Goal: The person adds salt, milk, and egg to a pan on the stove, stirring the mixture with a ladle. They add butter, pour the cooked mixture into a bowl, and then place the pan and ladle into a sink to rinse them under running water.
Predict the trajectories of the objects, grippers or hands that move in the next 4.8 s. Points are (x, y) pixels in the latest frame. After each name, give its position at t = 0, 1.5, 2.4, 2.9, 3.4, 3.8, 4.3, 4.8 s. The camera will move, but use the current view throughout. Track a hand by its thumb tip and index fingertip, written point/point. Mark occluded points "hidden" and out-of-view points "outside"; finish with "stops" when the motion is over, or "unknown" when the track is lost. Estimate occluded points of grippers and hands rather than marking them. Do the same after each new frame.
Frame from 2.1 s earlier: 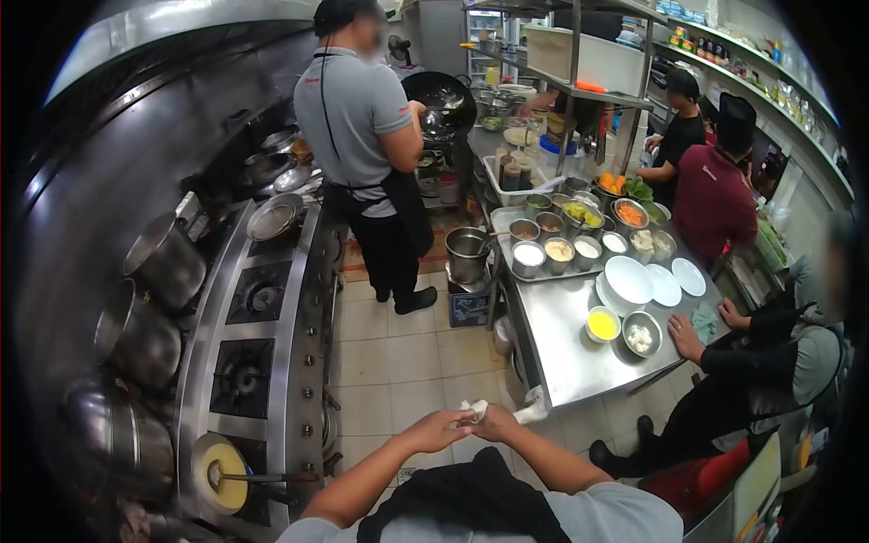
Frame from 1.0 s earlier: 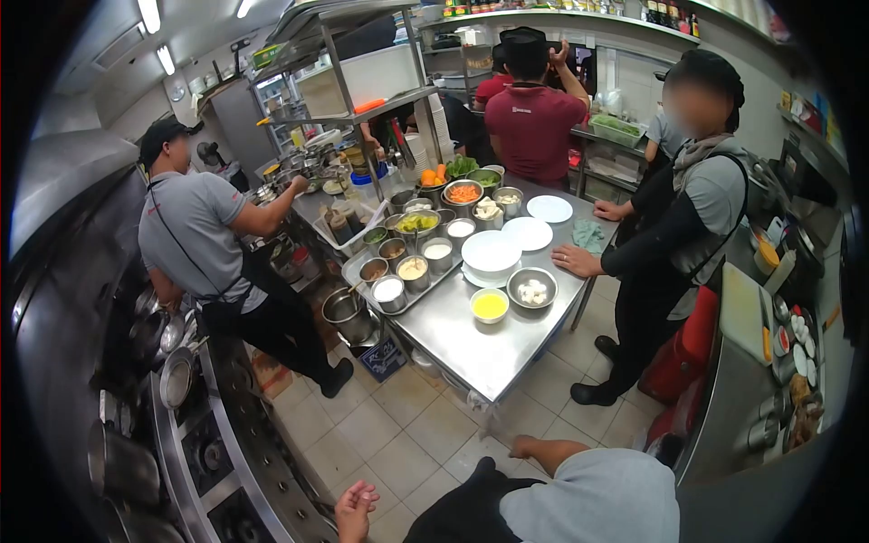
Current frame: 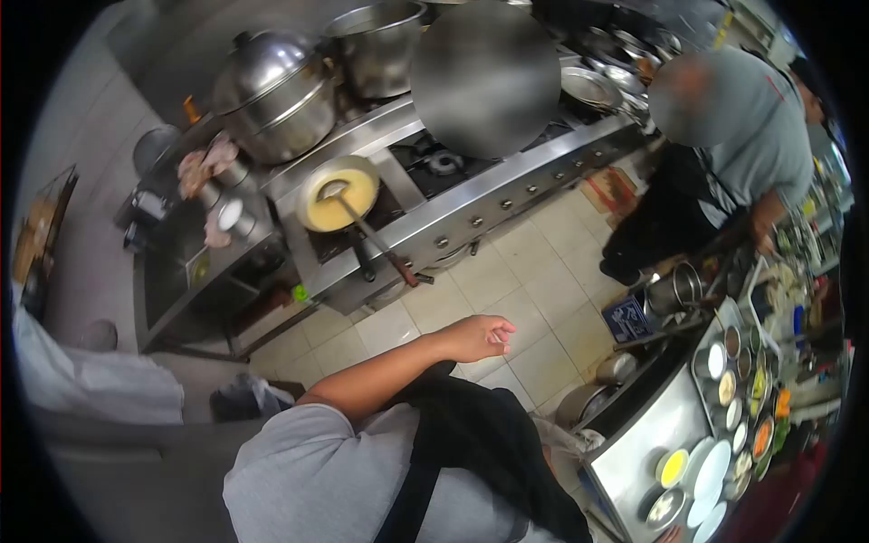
left hand: (507, 348)/(512, 329) (234, 219)/(235, 202) (238, 215)/(235, 203) (233, 215)/(232, 208) (239, 220)/(238, 202) (241, 220)/(238, 203) (237, 216)/(236, 206) (240, 225)/(241, 203)
right hand: (528, 439)/(525, 441) (471, 321)/(475, 323) (469, 305)/(475, 308) (481, 325)/(482, 330) (478, 320)/(487, 323) (475, 324)/(477, 333) (479, 329)/(488, 334) (478, 332)/(481, 341)

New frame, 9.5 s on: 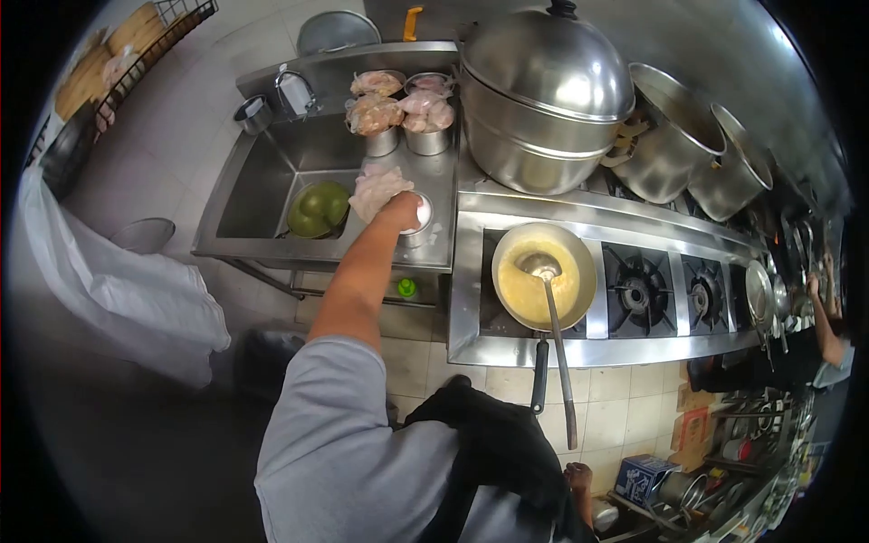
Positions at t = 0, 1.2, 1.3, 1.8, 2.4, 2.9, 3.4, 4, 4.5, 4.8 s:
long metal ladle: (558, 342) (558, 342) (558, 342) (558, 342) (558, 342) (562, 344) (582, 347) (587, 352) (575, 357) (583, 347)
metal cup of white liquid: (414, 214) (414, 214) (414, 214) (414, 214) (414, 214) (404, 214) (423, 222) (501, 238) (527, 247) (529, 243)
left hand: (414, 224)/(419, 201) (406, 200)/(409, 200) (404, 192)/(408, 194) (411, 203)/(417, 192) (375, 198)/(373, 209) (395, 220)/(391, 219) (411, 229)/(408, 227) (492, 240)/(486, 238) (520, 242)/(513, 242) (523, 240)/(516, 239)
right hand: (568, 460)/(568, 460) (566, 458)/(569, 457) (565, 457)/(569, 456) (561, 452)/(561, 456) (614, 415)/(614, 415) (566, 404)/(576, 394) (583, 397)/(587, 392) (587, 404)/(583, 404) (591, 397)/(582, 395) (582, 403)/(580, 402)

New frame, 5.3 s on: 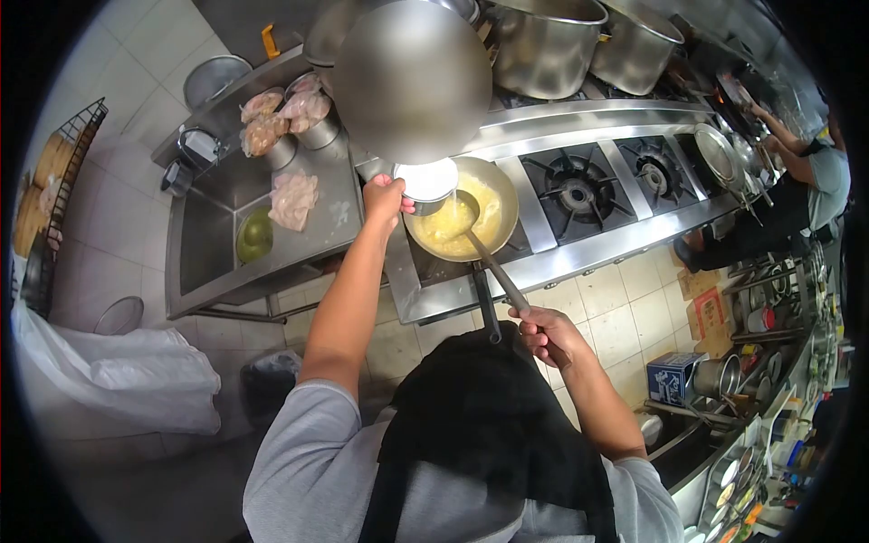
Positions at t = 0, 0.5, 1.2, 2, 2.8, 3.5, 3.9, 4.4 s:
long metal ladle: (501, 277) (510, 265) (506, 264) (504, 267) (505, 265) (500, 270) (512, 261) (504, 267)

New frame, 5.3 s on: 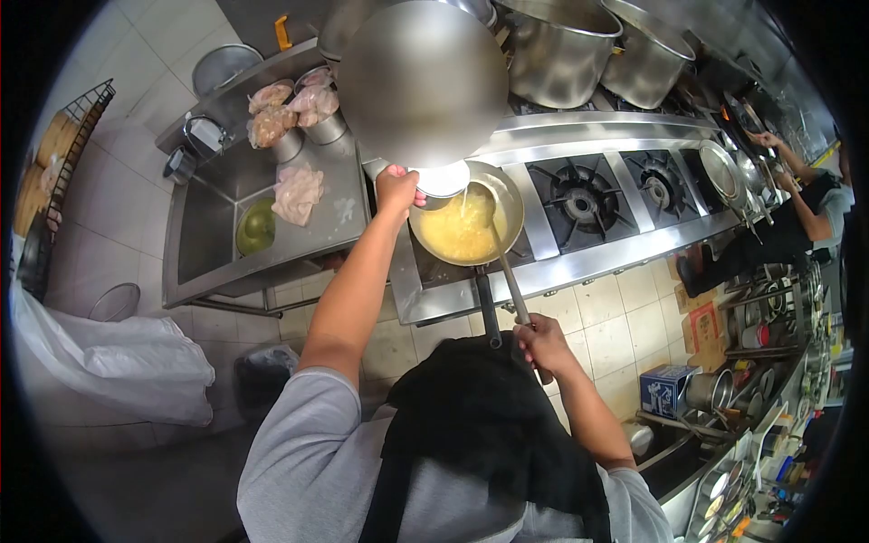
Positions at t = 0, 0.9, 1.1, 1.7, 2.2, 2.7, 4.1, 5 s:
metal cup of white liquid: (440, 178) (447, 176) (448, 177) (449, 177) (448, 178) (446, 176) (442, 175) (371, 177)
left hand: (416, 170)/(410, 172) (424, 167)/(417, 168) (424, 168)/(417, 168) (425, 167)/(418, 167) (424, 167)/(417, 168) (421, 165)/(414, 165) (418, 165)/(412, 167) (352, 183)/(346, 183)

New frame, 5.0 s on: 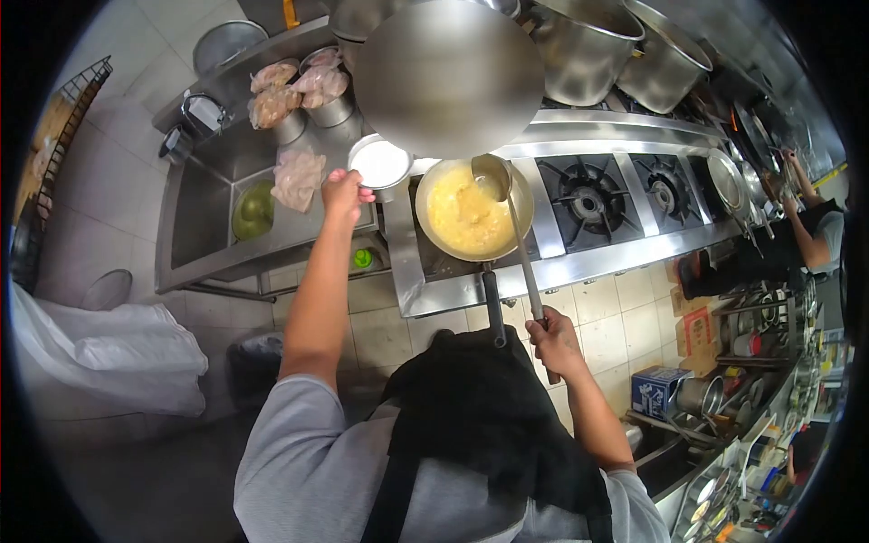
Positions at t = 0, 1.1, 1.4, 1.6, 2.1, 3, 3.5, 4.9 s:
metal cup of white liquid: (380, 166) (424, 175) (445, 172) (453, 171) (454, 164) (421, 160) (419, 160) (425, 166)
left hand: (359, 170)/(353, 171) (401, 172)/(394, 171) (425, 167)/(419, 166) (433, 163)/(425, 163) (434, 157)/(426, 157) (398, 158)/(391, 156) (396, 156)/(388, 155) (403, 161)/(395, 161)

